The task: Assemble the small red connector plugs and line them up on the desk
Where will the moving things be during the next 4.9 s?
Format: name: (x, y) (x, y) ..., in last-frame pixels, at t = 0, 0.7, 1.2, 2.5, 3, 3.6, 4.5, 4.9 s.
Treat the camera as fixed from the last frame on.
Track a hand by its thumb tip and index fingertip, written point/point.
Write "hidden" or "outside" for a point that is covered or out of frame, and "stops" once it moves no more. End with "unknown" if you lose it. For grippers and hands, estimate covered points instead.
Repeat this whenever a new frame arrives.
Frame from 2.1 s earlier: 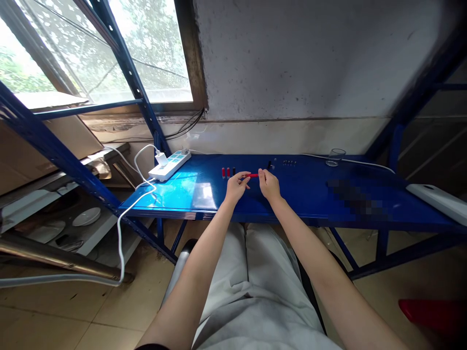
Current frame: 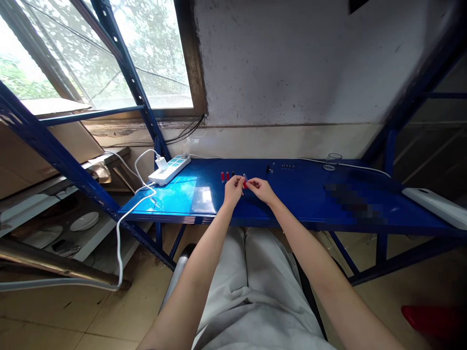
red connector sleeve: (245, 184) (252, 186) (274, 176) (269, 171) stops
clear plastic insert: (245, 177) hidden hidden hidden hidden (273, 172) stops
left hand: (244, 177)/(245, 181) (248, 180)/(249, 182) (248, 182)/(249, 184) (250, 184)/(251, 187) (250, 185)/(251, 188) (250, 185)/(251, 188) (247, 187)/(249, 189) (233, 184)/(233, 188)
right hand: (246, 184)/(246, 186) (244, 188)/(247, 190) (270, 178)/(271, 180) (267, 175)/(269, 176) (275, 177)/(275, 177) (270, 175)/(273, 177) (270, 175)/(270, 178) (237, 184)/(238, 180)

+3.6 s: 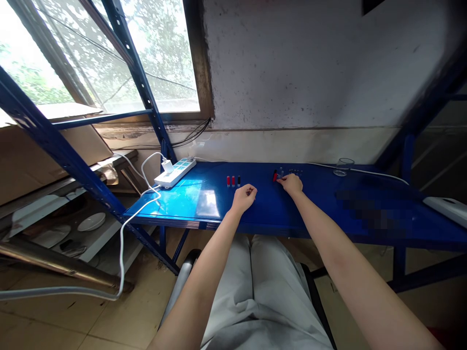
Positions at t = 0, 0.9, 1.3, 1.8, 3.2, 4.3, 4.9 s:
black connector sleeve: (239, 180) (239, 180) (239, 180) (239, 181) (260, 186) stops
left hand: (257, 190)/(258, 193) (254, 192)/(256, 194) (239, 188)/(240, 192) (233, 186)/(235, 192) (256, 187)/(256, 186) stops
right hand: (278, 180)/(280, 182) (278, 180)/(277, 183) (244, 189)/(244, 185) (236, 187)/(240, 184) (266, 184)/(260, 177) (268, 181)/(265, 192) (266, 182)/(265, 190)

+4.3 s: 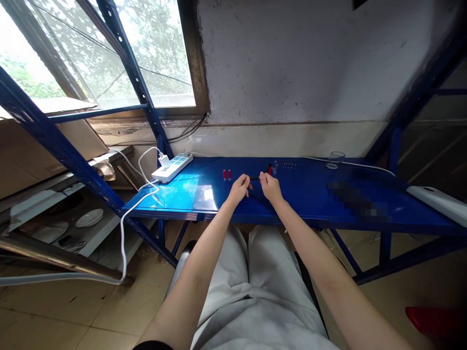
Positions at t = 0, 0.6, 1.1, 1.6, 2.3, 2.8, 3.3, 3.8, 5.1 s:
black connector sleeve: (254, 178) (253, 179) (252, 178) (250, 180) (253, 178) (253, 179) (253, 180) (250, 178) (243, 177)

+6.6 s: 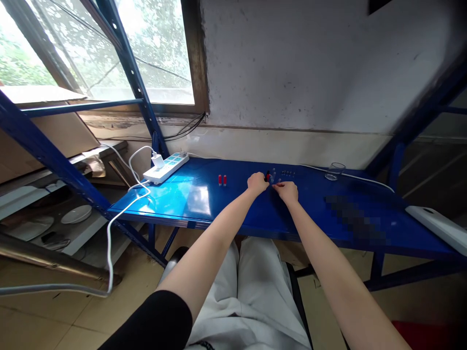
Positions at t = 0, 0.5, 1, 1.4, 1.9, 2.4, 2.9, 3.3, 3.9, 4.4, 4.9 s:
red connector sleeve: (225, 180) (225, 180) (225, 180) (225, 180) (225, 180) (225, 179) (242, 176) (246, 179) stops
left hand: (268, 184)/(265, 183) (268, 185)/(264, 185) (270, 185)/(264, 184) (237, 179)/(239, 182) (210, 178)/(214, 179) (210, 178)/(213, 179) (235, 175)/(234, 171) (245, 178)/(246, 177) (244, 181)/(246, 181) (244, 181)/(246, 182) (240, 180)/(243, 182)
right hand: (274, 185)/(275, 187) (272, 185)/(273, 186) (272, 185)/(274, 185) (258, 186)/(258, 186) (224, 187)/(227, 183) (223, 184)/(226, 184) (241, 177)/(242, 178) (251, 180)/(249, 179) (255, 180)/(251, 185) (253, 180)/(254, 187) (254, 180)/(255, 187)

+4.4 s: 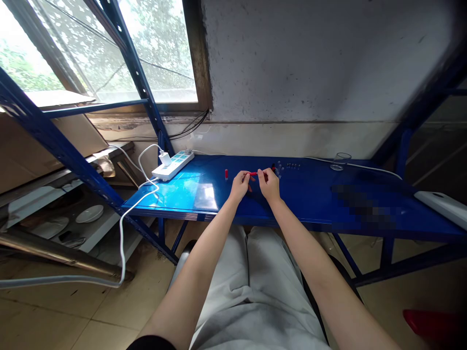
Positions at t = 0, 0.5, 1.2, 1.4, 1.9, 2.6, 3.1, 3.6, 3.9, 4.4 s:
red connector sleeve: (253, 174) (252, 173) (247, 174) (246, 173) (242, 173) (247, 178) (246, 177) (250, 178) (256, 177) (270, 175)
clear plastic insert: hidden hidden (254, 176) (252, 175) (251, 177) (258, 174) (276, 177) stops
left hand: (250, 174)/(252, 175) (247, 173)/(249, 175) (245, 171)/(245, 172) (249, 171)/(247, 172) (248, 171)/(246, 173) (251, 178)/(249, 177) (252, 178)/(250, 177) (255, 179)/(253, 179) (262, 178)/(259, 178) (274, 178)/(272, 177)
right hand: (260, 171)/(261, 179) (261, 171)/(262, 179) (254, 177)/(252, 176) (253, 177)/(252, 178) (251, 179)/(252, 180) (256, 178)/(257, 179) (272, 182)/(271, 180) (277, 180)/(279, 183) stops

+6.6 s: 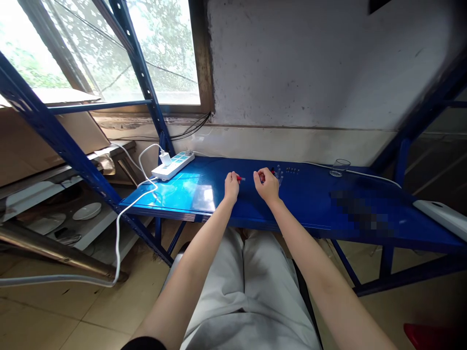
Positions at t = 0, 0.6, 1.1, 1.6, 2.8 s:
clear plastic insert: (243, 179) (250, 180) (249, 180) (247, 180) (259, 173)
left hand: (234, 170)/(239, 178) (243, 175)/(247, 181) (240, 174)/(244, 180) (236, 174)/(242, 179) (249, 178)/(249, 179)
right hand: (257, 174)/(257, 178) (252, 179)/(252, 187) (252, 180)/(251, 185) (251, 181)/(249, 181) (259, 179)/(259, 179)

